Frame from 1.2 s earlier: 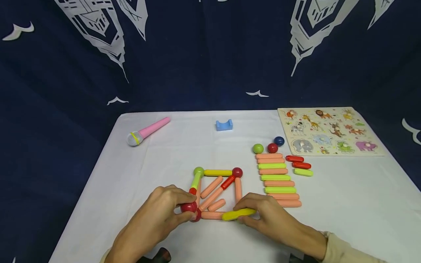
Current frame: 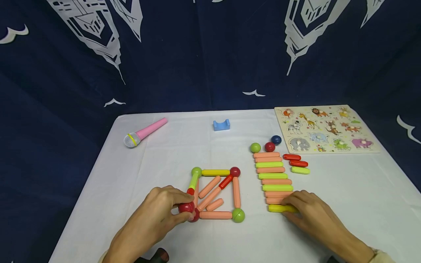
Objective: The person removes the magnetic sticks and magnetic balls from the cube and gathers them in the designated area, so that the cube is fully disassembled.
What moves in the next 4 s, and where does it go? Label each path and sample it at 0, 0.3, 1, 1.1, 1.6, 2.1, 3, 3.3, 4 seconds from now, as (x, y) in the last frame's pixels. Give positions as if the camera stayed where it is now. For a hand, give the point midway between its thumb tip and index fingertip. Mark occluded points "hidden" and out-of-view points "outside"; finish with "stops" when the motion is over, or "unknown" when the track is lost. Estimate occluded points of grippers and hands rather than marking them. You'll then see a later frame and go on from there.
red magnetic ball: (186, 207) (187, 207) (186, 206) (186, 206) (186, 207) (184, 209) (201, 217) (215, 204) (229, 199)
short red magnetic stick: (191, 192) (191, 192) (191, 192) (191, 192) (191, 192) (189, 194) (193, 204) (201, 199) (214, 201)
long lime magnetic stick: (194, 182) (194, 182) (194, 182) (194, 182) (194, 182) (192, 182) (185, 195) (185, 198) (195, 207)
long peach magnetic stick: hidden hidden hidden hidden (191, 215) hidden hidden (214, 213) hidden
red magnetic ball: (195, 216) (195, 216) (195, 216) (195, 216) (195, 216) (192, 219) (200, 226) (213, 218) (224, 209)
long peach magnetic stick: (216, 215) (216, 215) (216, 215) (216, 215) (216, 215) hidden hidden hidden (221, 180)
long peach magnetic stick: (209, 199) (209, 199) (209, 199) (209, 199) (213, 194) (215, 190) (205, 191) (203, 189) (206, 191)
long peach magnetic stick: (209, 187) (209, 187) (209, 187) (209, 187) (209, 187) (209, 187) (199, 187) (194, 185) (193, 192)
magnetic stick-and-ball frame: (216, 192) (216, 192) (216, 192) (216, 192) (216, 192) (215, 186) (203, 187) (199, 188) (199, 189)
left hand: (200, 211) (200, 210) (198, 208) (197, 208) (193, 173) (201, 173) (185, 188) (181, 198) (188, 214)
right hand: (288, 210) (266, 209) (235, 217) (233, 216) (202, 213) (188, 218) (203, 221) (217, 210) (230, 203)

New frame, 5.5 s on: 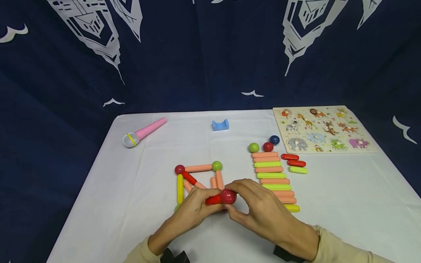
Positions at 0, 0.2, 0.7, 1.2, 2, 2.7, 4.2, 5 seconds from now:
red magnetic ball: (228, 197) (229, 196) (246, 167) (266, 134) (257, 140) stops
short red magnetic stick: (213, 200) (214, 200) (215, 201) (217, 201) (214, 201) (213, 202) (303, 180) (301, 178)
left hand: (233, 205) (233, 205) (235, 203) (235, 204) (231, 204) (220, 205) (215, 206) (216, 206)
right hand: (231, 199) (230, 199) (249, 168) (270, 134) (242, 151) (219, 207) (310, 182) (285, 180)

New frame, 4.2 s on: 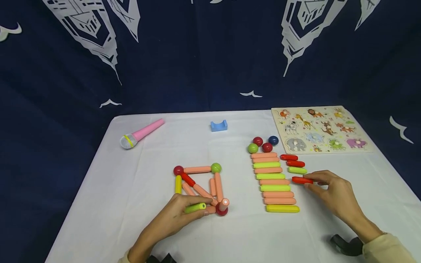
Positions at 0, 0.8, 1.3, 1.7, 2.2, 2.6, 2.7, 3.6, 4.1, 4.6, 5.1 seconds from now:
long peach magnetic stick: (224, 205) (224, 205) (223, 205) (224, 202) (231, 201) (259, 206) (277, 199) (278, 214) stops
left hand: (215, 208) (215, 207) (213, 207) (214, 207) (215, 207) (215, 207) (215, 207) (214, 207) (211, 208) (204, 210) (184, 210)
right hand: (310, 182) (285, 181) (226, 208) (227, 210) (238, 205) (274, 205) (290, 202) (296, 219) (254, 216) (205, 209) (202, 208)

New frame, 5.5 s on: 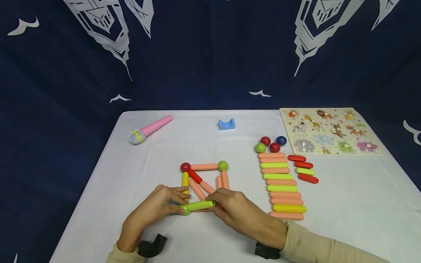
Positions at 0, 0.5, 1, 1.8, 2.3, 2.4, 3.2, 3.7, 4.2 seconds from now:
long lime magnetic stick: (201, 205) (245, 199) (279, 218) (293, 224) stops
red magnetic ball: (229, 206) (229, 206) (229, 206) (229, 206) (229, 206) (229, 206) (235, 204) (238, 203) hidden
long peach magnetic stick: (225, 180) (225, 180) (225, 180) (225, 180) (225, 180) (225, 180) (226, 183) (233, 186) (233, 186)
long peach magnetic stick: (208, 188) (208, 188) (208, 188) (208, 188) (208, 188) (208, 188) (218, 198) stops
magnetic stick-and-ball frame: (203, 184) (204, 185) (205, 185) (205, 185) (204, 185) (204, 185) (201, 194) stops
left hand: (192, 208) (193, 207) (194, 207) (193, 181) (193, 167) (193, 168) (188, 188) stops
right hand: (213, 205) (256, 200) (292, 217) (307, 228) (289, 212) (278, 209) (237, 200) (241, 206) (241, 208)

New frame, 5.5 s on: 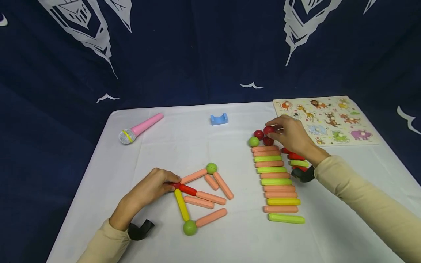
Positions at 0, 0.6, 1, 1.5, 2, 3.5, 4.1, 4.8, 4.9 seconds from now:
long peach magnetic stick: (223, 186) (223, 186) (223, 186) (222, 182) (223, 182) (276, 225) (280, 228) stops
right hand: (272, 131) (269, 122) (237, 164) (223, 184) (227, 182) (279, 227) (246, 195) (219, 183) (224, 183)

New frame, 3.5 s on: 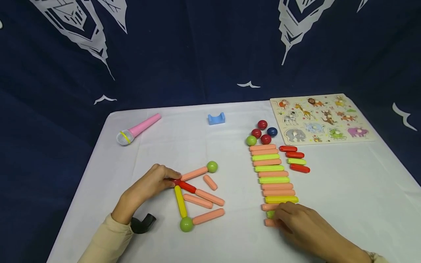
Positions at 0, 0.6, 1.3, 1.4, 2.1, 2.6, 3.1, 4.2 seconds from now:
short peach magnetic stick: (210, 183) (210, 183) (208, 181) (212, 182) (304, 173) (297, 174) stops
right hand: (277, 226) (244, 194) (217, 183) (222, 183) (308, 175) (303, 176) (263, 179) (211, 197)

